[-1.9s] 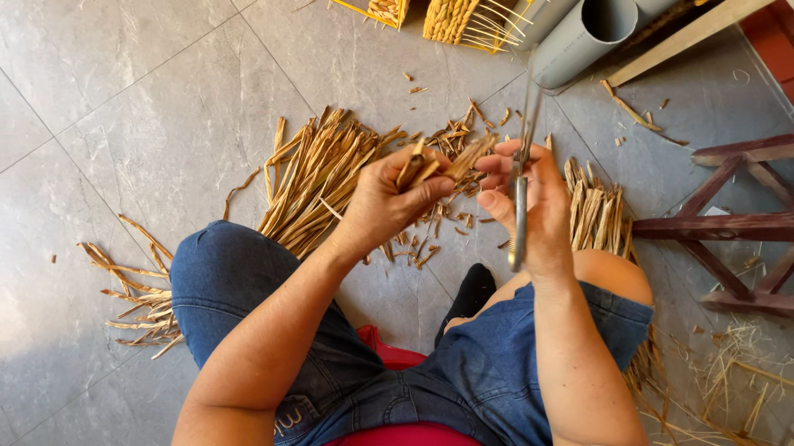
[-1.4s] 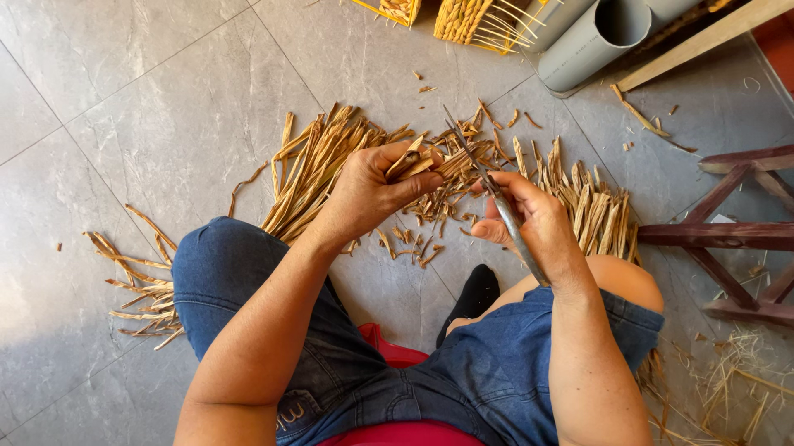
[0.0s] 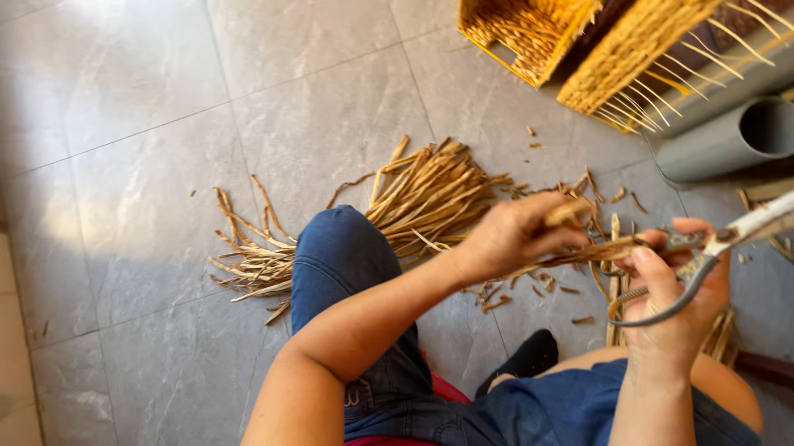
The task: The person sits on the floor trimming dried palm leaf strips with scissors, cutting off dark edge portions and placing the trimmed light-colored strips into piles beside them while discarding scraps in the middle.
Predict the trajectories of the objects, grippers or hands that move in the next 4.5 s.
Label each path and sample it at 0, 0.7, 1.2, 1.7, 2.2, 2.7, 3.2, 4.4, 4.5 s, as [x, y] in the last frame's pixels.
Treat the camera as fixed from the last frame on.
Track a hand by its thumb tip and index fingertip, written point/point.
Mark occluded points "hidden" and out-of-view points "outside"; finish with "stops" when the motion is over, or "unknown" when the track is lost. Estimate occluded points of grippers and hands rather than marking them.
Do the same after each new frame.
large metal scissors: [720, 240] [683, 240] [679, 241] [664, 243] [662, 247] [589, 266] [581, 264] [674, 256] [761, 267]
bunch of dried palm leaf strips: [577, 242] [564, 243] [557, 258] [549, 253] [552, 247] [525, 208] [527, 208] [644, 230] [685, 243]
left hand: [578, 242]/[570, 218] [581, 258]/[590, 249] [568, 249]/[576, 254] [577, 262]/[571, 261] [574, 255]/[578, 251] [547, 221]/[547, 215] [549, 222]/[547, 218] [585, 293]/[598, 235] [568, 298]/[578, 266]
right hand: [637, 254]/[673, 233] [607, 251]/[652, 228] [607, 260]/[645, 229] [600, 259]/[632, 230] [595, 259]/[631, 232] [554, 294]/[579, 248] [549, 293]/[567, 262] [612, 245]/[647, 227] [679, 253]/[708, 235]

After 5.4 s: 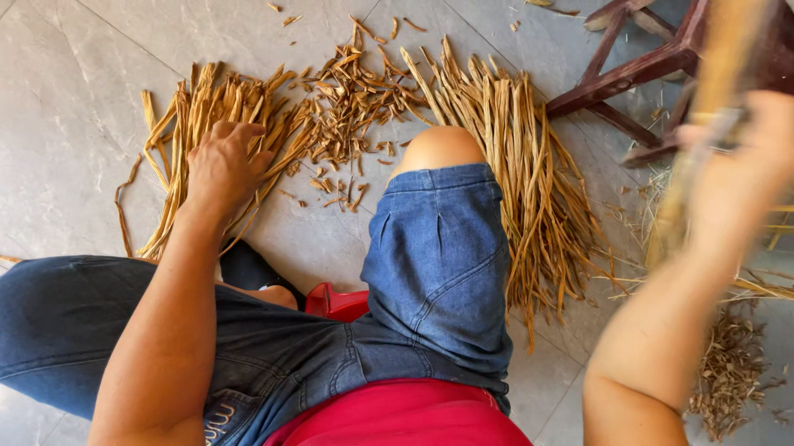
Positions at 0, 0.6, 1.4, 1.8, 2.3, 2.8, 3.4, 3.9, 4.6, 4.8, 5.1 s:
large metal scissors: outside outside [359, 25] [354, 25] [326, 6] [338, 68] [334, 73] [361, 57] [373, 68] [360, 84] [367, 89]
bunch of dried palm leaf strips: hidden hidden hidden [152, 137] [293, 59] [297, 62] [273, 56] [241, 35] [229, 43] [237, 43] [250, 53]
left hand: [269, 155]/[259, 129] [196, 138]/[187, 128] [180, 171]/[183, 176] [159, 126]/[153, 122] [301, 111]/[311, 110] [240, 35]/[288, 21] [269, 35]/[277, 45] [256, 37]/[252, 62] [248, 40]/[250, 24] [258, 43]/[265, 42] [274, 56]/[283, 66]

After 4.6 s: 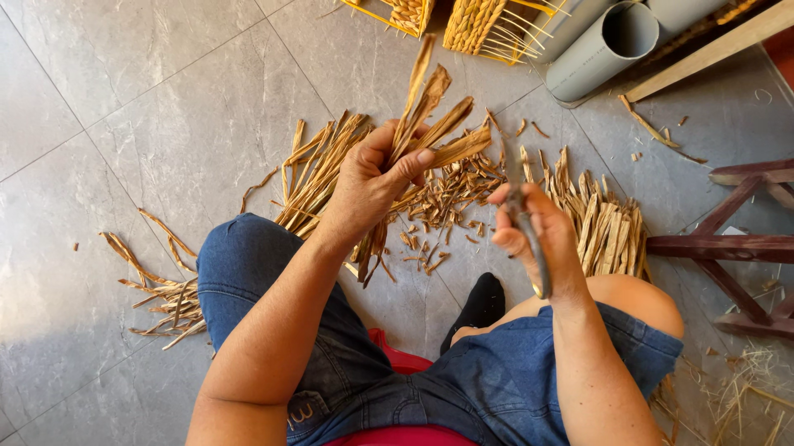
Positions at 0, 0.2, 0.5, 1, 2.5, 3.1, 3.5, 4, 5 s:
large metal scissors: [517, 201] [498, 204] [500, 207] [513, 198] [503, 207] [513, 197] [511, 197] [503, 204] [667, 175]
bunch of dried palm leaf strips: [412, 151] [416, 151] [423, 160] [415, 160] [437, 182] [436, 180] [438, 184] [438, 189] [609, 172]
left hand: [429, 156]/[431, 140] [434, 158]/[436, 153] [442, 171]/[441, 174] [426, 150]/[441, 161] [442, 178]/[445, 181] [436, 178]/[437, 183] [442, 182]/[443, 181] [456, 208]/[441, 190] [495, 246]/[493, 233]
right hand: [492, 235]/[494, 201] [470, 241]/[481, 204] [471, 239]/[485, 208] [481, 233]/[493, 204] [473, 238]/[490, 205] [487, 234]/[497, 196] [484, 230]/[496, 201] [481, 224]/[491, 194] [588, 180]/[630, 158]

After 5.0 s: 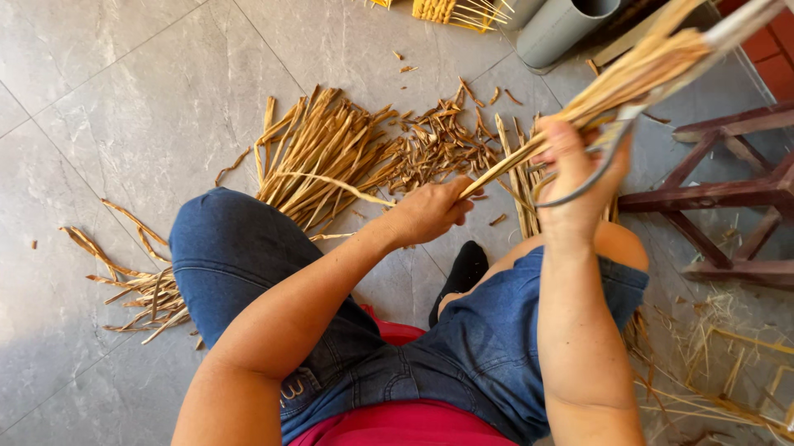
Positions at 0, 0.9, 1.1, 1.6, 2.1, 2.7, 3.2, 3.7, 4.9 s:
large metal scissors: [630, 111] [659, 194] [663, 205] [544, 109] [476, 97] [471, 94] [508, 45] [461, 84] [491, 97]
small bunch of dried palm leaf strips: hidden hidden hidden hidden hidden [299, 103] [443, 108] [422, 95] [399, 90]
left hand: [473, 203]/[471, 192] [380, 186]/[375, 166] [351, 152]/[344, 137] [281, 146]/[276, 148] [285, 160]/[281, 162] [311, 91]/[315, 95] [423, 152]/[428, 156] [424, 117]/[437, 101] [411, 101]/[413, 97]

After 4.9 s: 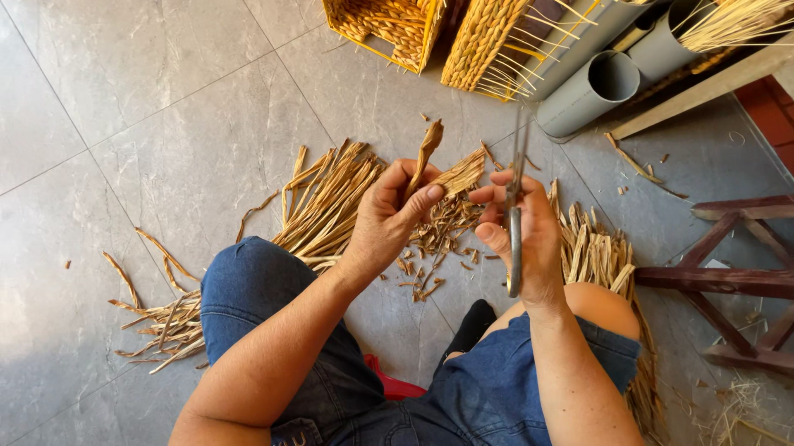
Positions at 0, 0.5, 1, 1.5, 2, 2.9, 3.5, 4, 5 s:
large metal scissors: [515, 192] [532, 199] [511, 201] [506, 198] [510, 204] [521, 196] [521, 184] [513, 186] [459, 209]
small bunch of dried palm leaf strips: [428, 176] [461, 205] [449, 202] [453, 200] [437, 217] [446, 215] [439, 183] [443, 188] [404, 208]
left hand: [439, 189]/[441, 182] [461, 216]/[468, 216] [458, 220]/[454, 213] [454, 212]/[458, 210] [459, 222]/[456, 219] [458, 216]/[450, 207] [462, 191]/[465, 187] [462, 199]/[466, 193] [435, 182]/[433, 185]
right hand: [479, 227]/[497, 179] [482, 218]/[509, 183] [470, 219]/[494, 188] [468, 213]/[494, 185] [469, 223]/[487, 190] [473, 220]/[490, 188] [470, 208]/[493, 177] [467, 208]/[491, 183] [428, 236]/[451, 202]

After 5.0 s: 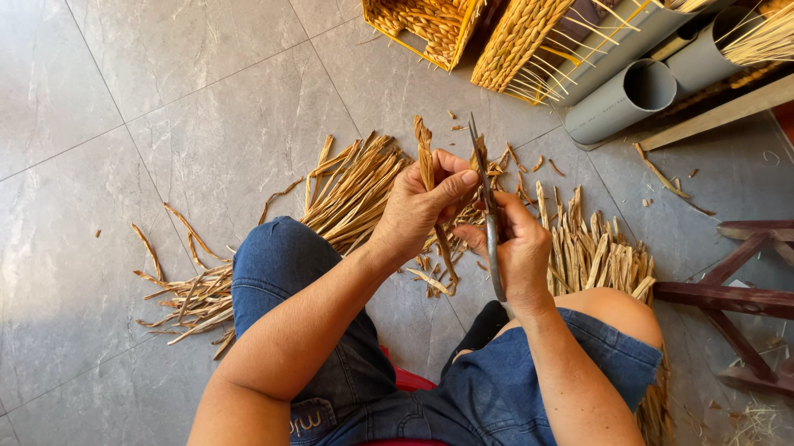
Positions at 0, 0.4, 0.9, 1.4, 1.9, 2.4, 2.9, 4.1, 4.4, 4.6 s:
large metal scissors: [488, 204] [525, 192] [539, 198] [597, 183] [564, 184] [508, 199] [502, 203] [498, 192] [486, 195] [616, 193]
small bunch of dried palm leaf strips: [434, 198] [439, 198] [477, 215] [490, 236] [492, 203] [443, 174] [440, 176] [405, 189] [438, 184] [563, 207]
left hand: [467, 175]/[464, 177] [472, 184]/[471, 184] [495, 220]/[488, 208] [484, 208]/[493, 194] [492, 210]/[486, 205] [464, 177]/[455, 176] [461, 178]/[454, 177] [408, 156]/[427, 153] [428, 162]/[448, 145] [415, 157]/[425, 132]
right hand: [454, 229]/[480, 197] [479, 210]/[499, 190] [490, 210]/[522, 185] [531, 207]/[559, 178] [510, 206]/[536, 180] [485, 232]/[493, 194] [481, 234]/[485, 198] [455, 233]/[475, 197] [448, 224]/[471, 194] [561, 214]/[598, 195]

